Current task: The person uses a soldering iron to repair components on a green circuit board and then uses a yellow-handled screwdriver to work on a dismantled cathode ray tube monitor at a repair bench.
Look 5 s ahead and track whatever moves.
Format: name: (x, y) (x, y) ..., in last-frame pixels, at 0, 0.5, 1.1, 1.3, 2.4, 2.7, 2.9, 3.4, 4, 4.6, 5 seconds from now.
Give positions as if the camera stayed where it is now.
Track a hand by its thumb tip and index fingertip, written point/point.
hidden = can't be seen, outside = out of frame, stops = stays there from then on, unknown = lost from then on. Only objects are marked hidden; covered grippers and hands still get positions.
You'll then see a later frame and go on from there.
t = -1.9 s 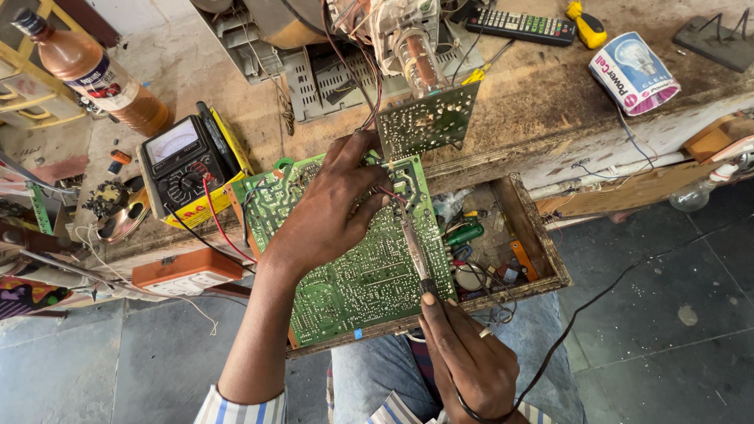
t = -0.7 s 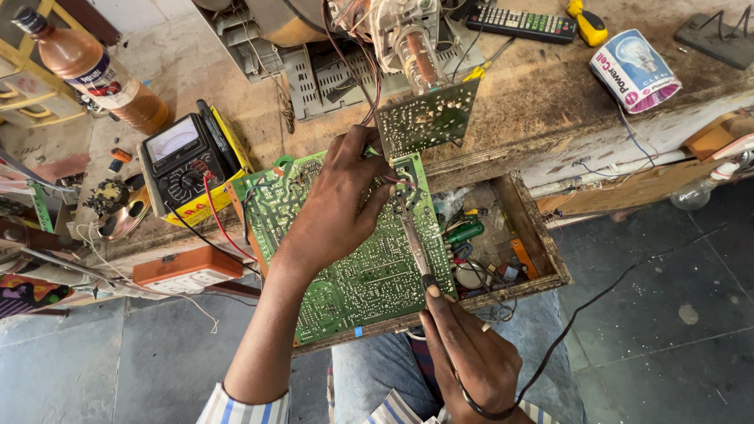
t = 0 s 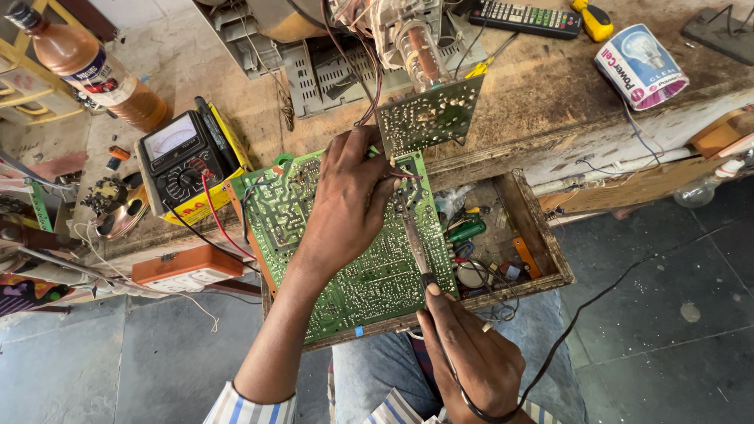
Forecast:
soldering iron: (429, 278) (430, 278) (432, 277) (432, 277) (473, 273) (474, 274) (466, 277) (458, 279) (474, 267) (470, 267) (455, 278)
left hand: (395, 181)/(390, 173) (391, 186)/(393, 176) (392, 179)/(388, 174) (391, 179)/(388, 173) (389, 178)/(385, 155) (385, 188)/(385, 162) (386, 189)/(384, 162) (387, 193)/(386, 151) (382, 188)/(385, 155) (379, 191)/(383, 184) (385, 189)/(386, 179)
right hand: (423, 318)/(435, 287) (428, 319)/(436, 288) (430, 317)/(439, 283) (430, 315)/(438, 283) (481, 312)/(490, 278) (486, 315)/(500, 278) (479, 316)/(488, 280) (469, 312)/(474, 279) (488, 298)/(491, 266) (482, 299)/(487, 268) (463, 309)/(473, 278)

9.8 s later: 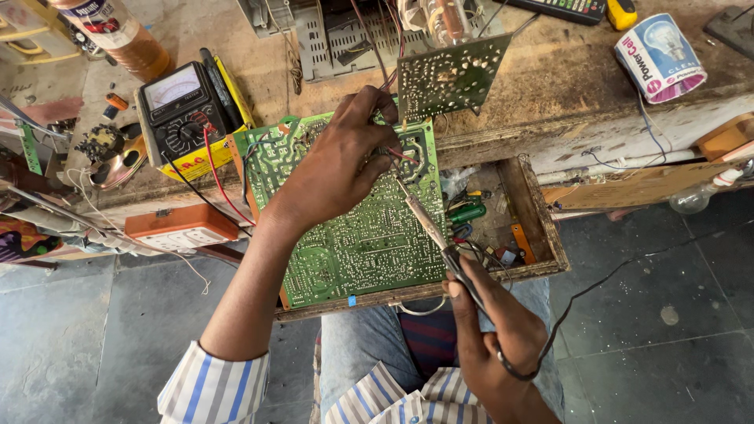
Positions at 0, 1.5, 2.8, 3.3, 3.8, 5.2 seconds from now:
soldering iron: (450, 254) (464, 250) (452, 252) (484, 251) (490, 214) (603, 87)
large green circuit board: (349, 211) (349, 211) (349, 211) (347, 205) (339, 199) (413, 229)
red and black wire bundle: (390, 81) (390, 84) (389, 82) (391, 86) (344, 105) (344, 105)
left hand: (394, 162)/(394, 150) (389, 161)/(393, 149) (391, 159)/(393, 147) (393, 151)/(394, 137) (273, 242)/(236, 218) (358, 319)/(357, 296)
right hand: (455, 287)/(467, 256) (474, 278)/(482, 247) (455, 283)/(463, 253) (493, 278)/(498, 255) (460, 258)/(485, 219) (620, 113)/(617, 79)

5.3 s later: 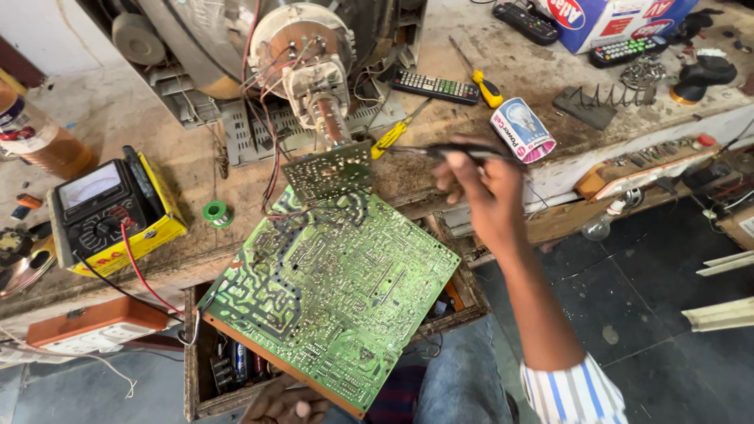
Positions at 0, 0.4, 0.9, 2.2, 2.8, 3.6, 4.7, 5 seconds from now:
soldering iron: (445, 151) (395, 135) (410, 151) (437, 295) (403, 307) (396, 318) (376, 325) (375, 325)
red and black wire bundle: (267, 192) (267, 192) (267, 192) (268, 183) (276, 173) (287, 163) stops
left hand: (300, 393)/(300, 369) (266, 396)/(258, 382) (293, 385)/(283, 373) (315, 241)/(299, 215) (302, 223)/(294, 214) (302, 211)/(304, 203) (301, 216)/(308, 203) (300, 217)/(306, 205)
right hand: (456, 158)/(446, 143) (394, 142)/(393, 133) (416, 161)/(420, 149) (461, 315)/(465, 289) (416, 340)/(422, 314) (404, 350)/(411, 327) (370, 365)/(385, 334) (367, 365)/(384, 335)

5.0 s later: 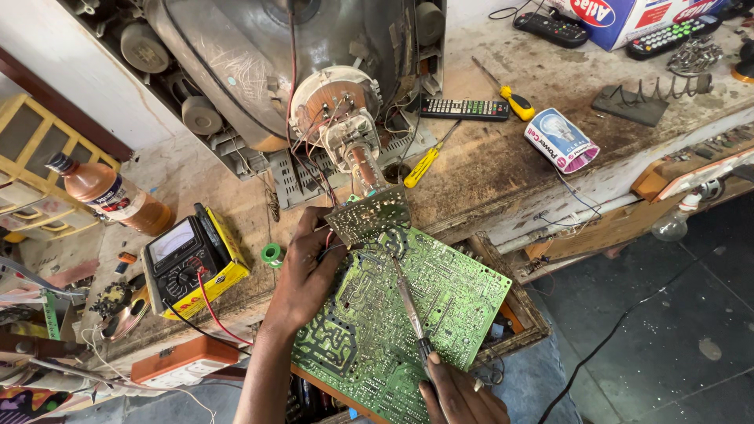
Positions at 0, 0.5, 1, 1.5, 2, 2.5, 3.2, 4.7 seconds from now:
soldering iron: (425, 347) (447, 342) (446, 342) (441, 344) (442, 345) (446, 343) (453, 338) (442, 346)
right hand: (422, 389)/(435, 357) (459, 370)/(459, 344) (455, 376)/(458, 350) (449, 379)/(450, 351) (450, 380)/(450, 353) (455, 380)/(462, 350) (471, 358)/(470, 345) (447, 372)/(456, 361)

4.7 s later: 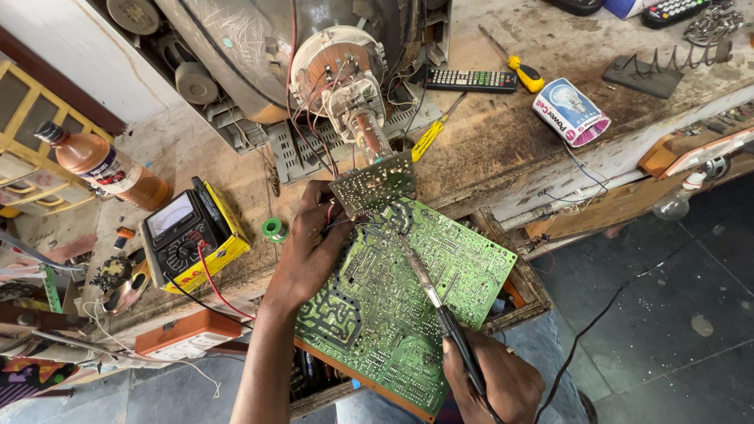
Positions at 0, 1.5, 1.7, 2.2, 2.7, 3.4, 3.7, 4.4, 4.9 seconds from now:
soldering iron: (447, 317) (432, 322) (426, 322) (419, 320) (418, 317) (422, 316) (413, 316) (426, 313) (424, 313)
left hand: (349, 225)/(351, 214) (347, 224)/(347, 221) (349, 224)/(343, 223) (354, 225)/(358, 211) (365, 228)/(361, 213) (365, 225)/(342, 223) (358, 227)/(349, 221) (371, 232)/(336, 233) (370, 229)/(351, 226)
right hand: (452, 342)/(460, 331) (433, 360)/(440, 327) (427, 365)/(433, 328) (416, 363)/(426, 324) (414, 362)/(422, 324) (416, 365)/(424, 325) (407, 358)/(415, 325) (425, 355)/(427, 319) (425, 357)/(429, 320)

